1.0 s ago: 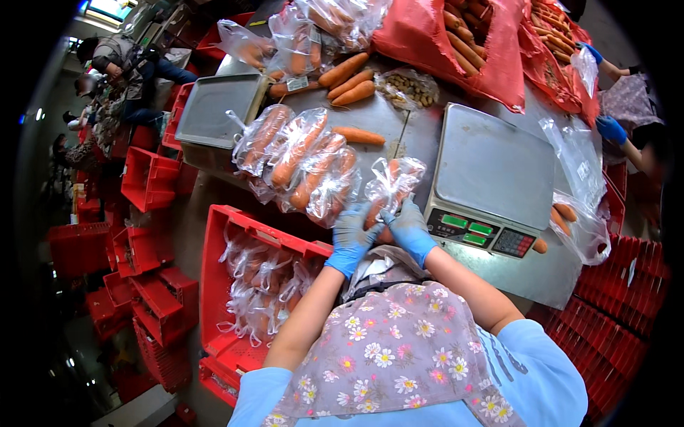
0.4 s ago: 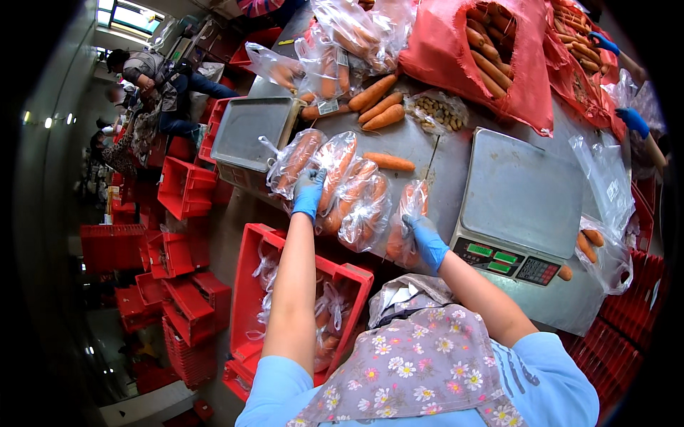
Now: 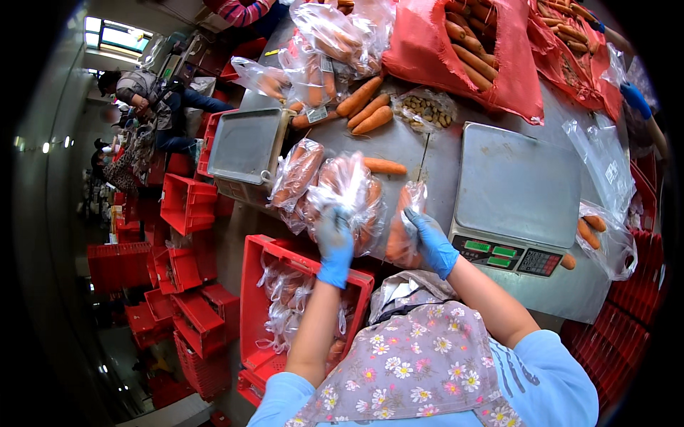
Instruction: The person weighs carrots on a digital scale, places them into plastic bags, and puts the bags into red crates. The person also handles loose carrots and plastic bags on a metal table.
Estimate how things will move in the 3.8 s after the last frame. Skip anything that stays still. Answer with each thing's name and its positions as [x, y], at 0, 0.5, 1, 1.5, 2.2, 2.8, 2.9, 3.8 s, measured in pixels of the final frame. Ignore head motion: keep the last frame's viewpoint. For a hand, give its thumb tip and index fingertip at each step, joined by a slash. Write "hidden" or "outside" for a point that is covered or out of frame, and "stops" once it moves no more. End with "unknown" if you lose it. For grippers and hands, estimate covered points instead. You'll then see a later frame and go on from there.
clear plastic bag of carrots: [406, 223] [418, 221] [422, 212] [425, 209] hidden hidden hidden hidden
clear plastic bag of carrots: [340, 192] [389, 226] hidden hidden hidden hidden hidden hidden
clear plastic bag of carrots with white label: [334, 198] [325, 192] [385, 224] [398, 224] [404, 214] [419, 195] [425, 191] [300, 331]
pair of clear plastic bags of carrots: [364, 216] [364, 216] [364, 216] [345, 204] [339, 215] [276, 341] [282, 340] [285, 335]
left hand: [345, 212]/[345, 212] [329, 202]/[325, 201] [415, 260]/[416, 256] [344, 218]/[337, 212] [335, 216]/[324, 206] [272, 341]/[269, 332] [274, 344]/[273, 337] [283, 338]/[278, 336]
right hand: [406, 211]/[400, 218] [391, 231]/[393, 221] [404, 229]/[400, 232] [409, 236]/[403, 227] [416, 224]/[408, 221] [426, 195]/[417, 198] [432, 189]/[422, 192] [304, 328]/[304, 333]

